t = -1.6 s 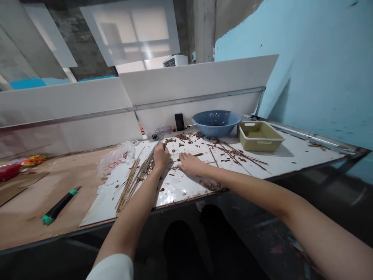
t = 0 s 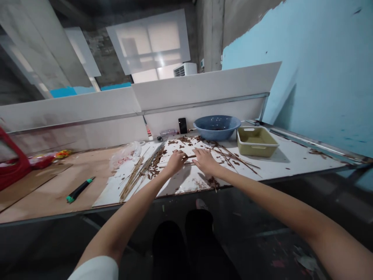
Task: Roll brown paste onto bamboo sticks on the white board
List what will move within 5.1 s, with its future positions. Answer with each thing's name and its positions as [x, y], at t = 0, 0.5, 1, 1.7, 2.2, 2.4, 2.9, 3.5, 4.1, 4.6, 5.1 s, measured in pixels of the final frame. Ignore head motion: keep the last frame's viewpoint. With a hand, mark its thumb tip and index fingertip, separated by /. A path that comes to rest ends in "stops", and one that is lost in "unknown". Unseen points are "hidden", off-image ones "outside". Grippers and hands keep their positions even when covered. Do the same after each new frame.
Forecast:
bamboo stick coated with brown paste: [192, 156] [188, 169] [187, 165] [189, 168] [188, 166] [188, 159] [187, 165] [189, 171] [187, 166] [187, 159] [187, 159]
left hand: [187, 158]/[188, 158] [190, 170]/[191, 159] [187, 166]/[187, 157] [186, 168]/[185, 159] [185, 168]/[184, 157] [185, 164]/[183, 155] [190, 168]/[188, 157] [188, 169]/[187, 160] [186, 169]/[184, 159] [185, 164]/[182, 157] [184, 162]/[181, 156]
right hand: [193, 160]/[192, 152] [184, 168]/[181, 160] [183, 167]/[184, 157] [185, 169]/[187, 160] [187, 170]/[184, 161] [187, 166]/[186, 157] [187, 168]/[180, 161] [188, 170]/[183, 163] [187, 170]/[186, 161] [187, 166]/[187, 158] [189, 167]/[187, 159]

